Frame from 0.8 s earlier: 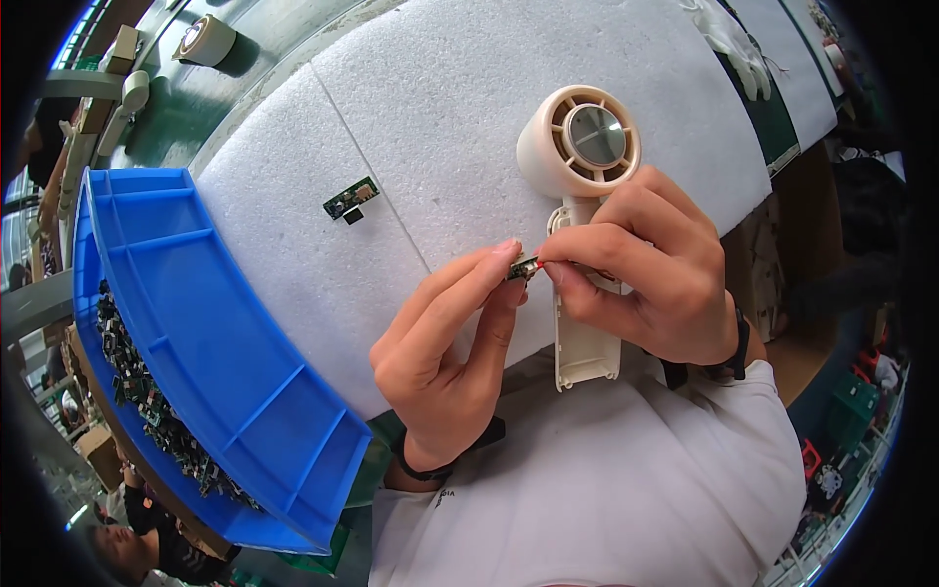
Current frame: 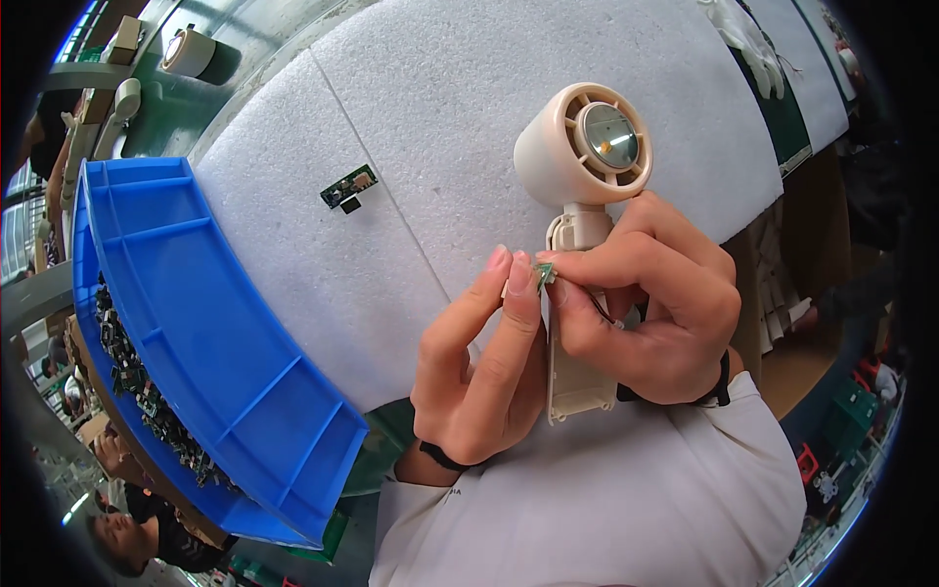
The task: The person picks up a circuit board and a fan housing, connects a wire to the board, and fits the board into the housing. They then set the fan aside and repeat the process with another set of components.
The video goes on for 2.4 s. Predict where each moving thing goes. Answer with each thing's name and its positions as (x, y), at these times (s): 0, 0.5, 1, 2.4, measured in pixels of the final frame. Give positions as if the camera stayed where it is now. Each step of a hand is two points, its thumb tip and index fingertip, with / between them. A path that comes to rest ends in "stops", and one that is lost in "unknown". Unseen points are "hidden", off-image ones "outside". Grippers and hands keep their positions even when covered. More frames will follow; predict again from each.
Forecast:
small green circuit board: (540, 276) (521, 268) (536, 264) (539, 267)
left hand: (516, 293)/(525, 266) (505, 290)/(494, 248) (516, 293)/(510, 245) (514, 288)/(524, 255)
right hand: (566, 290)/(554, 266) (602, 336)/(590, 285) (583, 325)/(562, 303) (582, 257)/(561, 244)

